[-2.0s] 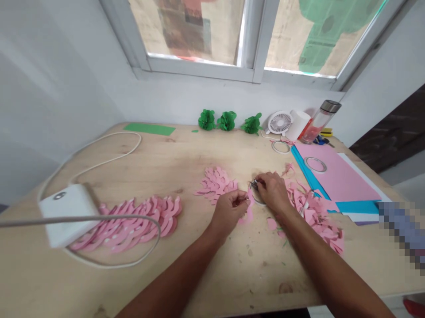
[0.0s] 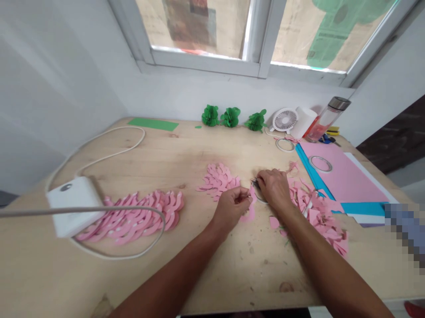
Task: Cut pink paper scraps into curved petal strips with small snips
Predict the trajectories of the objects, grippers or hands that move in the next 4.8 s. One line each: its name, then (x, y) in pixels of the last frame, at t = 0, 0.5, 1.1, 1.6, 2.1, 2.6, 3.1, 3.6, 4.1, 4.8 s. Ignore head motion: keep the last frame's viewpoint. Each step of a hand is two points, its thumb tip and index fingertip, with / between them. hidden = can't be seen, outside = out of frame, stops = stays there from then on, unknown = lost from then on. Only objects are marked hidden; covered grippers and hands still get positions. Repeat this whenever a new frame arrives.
pink paper cutout with looped petals: (250, 207) (250, 207) (250, 206) (250, 206) (249, 205) (246, 202) (243, 197) (242, 198) (243, 197) (247, 203)
left hand: (254, 199)/(251, 201) (253, 199)/(250, 200) (253, 199)/(250, 199) (254, 199)/(251, 198) (253, 198)/(250, 198) (253, 195)/(251, 197) (249, 192)/(250, 194) (248, 191)/(246, 187) (247, 188)/(246, 186) (252, 192)/(248, 185)
right hand: (259, 178)/(259, 181) (261, 178)/(261, 181) (262, 177)/(262, 179) (263, 177)/(263, 178) (269, 173)/(266, 175) (258, 181)/(256, 183) (253, 185)/(251, 187) (254, 182)/(254, 185) (249, 187)/(248, 189) (249, 188)/(247, 189)

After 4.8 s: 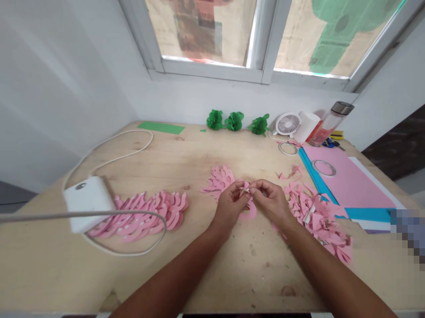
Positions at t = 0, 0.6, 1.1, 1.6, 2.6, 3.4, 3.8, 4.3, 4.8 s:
left hand: (254, 194)/(250, 187) (247, 188)/(246, 192) (251, 194)/(249, 197) (250, 192)/(250, 195) (248, 190)/(247, 189) (251, 192)/(250, 192) stops

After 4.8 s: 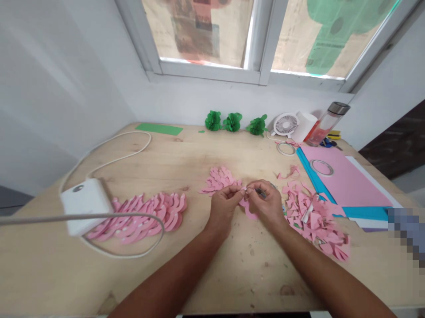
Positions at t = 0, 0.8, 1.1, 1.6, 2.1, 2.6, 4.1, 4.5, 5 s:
pink paper cutout with looped petals: (247, 204) (249, 207) (248, 207) (252, 206) (252, 207) (252, 208) (254, 209) (258, 220) (258, 229)
left hand: (247, 192)/(246, 193) (249, 192)/(247, 195) (248, 193)/(246, 193) (247, 192)/(244, 193) (248, 192)/(245, 193) (248, 193)/(245, 195) (251, 195)/(248, 197) (257, 205)/(256, 207) (257, 212)/(257, 214)
right hand: (250, 190)/(248, 194) (251, 190)/(249, 192) (250, 191)/(249, 197) (268, 180)/(265, 181) (263, 187)/(260, 186) (263, 187)/(259, 187) (260, 186)/(258, 186) (260, 187)/(258, 187) (257, 190)/(255, 191)

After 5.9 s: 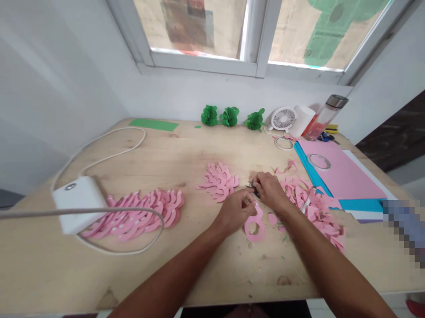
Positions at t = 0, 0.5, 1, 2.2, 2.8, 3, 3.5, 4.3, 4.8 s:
pink paper cutout with looped petals: (255, 223) (255, 223) (256, 223) (256, 223) (256, 223) (256, 224) (256, 224) (242, 196) (245, 184)
small blue-handled snips: (254, 188) (254, 189) (255, 189) (264, 201) (265, 199) (265, 201) (264, 201) (259, 203) (259, 203)
left hand: (254, 206)/(255, 209) (255, 206)/(256, 209) (254, 206)/(256, 209) (254, 206)/(256, 209) (254, 207)/(256, 209) (254, 207)/(256, 209) (255, 207)/(257, 210) (238, 182)/(236, 185) (249, 188)/(244, 178)
right hand: (256, 182)/(255, 185) (256, 185)/(253, 184) (254, 183)/(254, 185) (257, 184)/(257, 188) (259, 184)/(256, 185) (258, 186)/(255, 188) (261, 185)/(260, 188) (250, 185)/(248, 170) (249, 184)/(251, 167)

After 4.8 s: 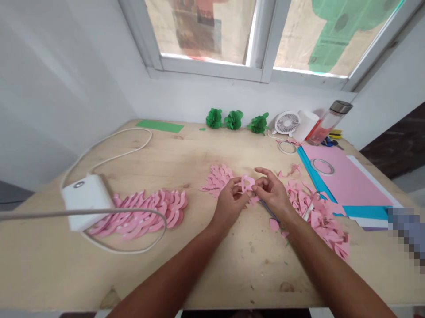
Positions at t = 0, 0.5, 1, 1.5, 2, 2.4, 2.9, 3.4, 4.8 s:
pink paper cutout with looped petals: (248, 187) (242, 186) (242, 183) (236, 182) (237, 182) (241, 183) stops
left hand: (253, 191)/(247, 181) (245, 188)/(246, 189) (248, 188)/(249, 187) (242, 185)/(242, 184) (243, 186)/(243, 186) (244, 188)/(244, 190) (247, 190)/(247, 191) (246, 189)/(244, 195) (248, 190)/(249, 190)
right hand: (253, 187)/(255, 170) (250, 190)/(251, 172) (251, 188)/(252, 172) (255, 185)/(251, 179) (250, 189)/(246, 187) (250, 189)/(249, 189) stops

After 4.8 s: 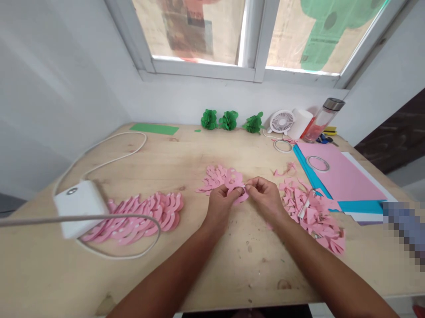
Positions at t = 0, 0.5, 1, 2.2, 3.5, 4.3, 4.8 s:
pink paper cutout with looped petals: (237, 185) (236, 186) (235, 185) (238, 183) (239, 192) (248, 208) (242, 196)
left hand: (243, 189)/(244, 189) (243, 189)/(244, 190) (242, 190)/(241, 193) (245, 190)/(244, 192) (241, 187)/(241, 190) (254, 199)/(250, 204) (246, 194)/(245, 198)
right hand: (246, 187)/(246, 189) (247, 188)/(245, 190) (246, 188)/(243, 191) (247, 187)/(246, 190) (244, 190)/(244, 195) (247, 187)/(248, 192) (253, 180)/(250, 183)

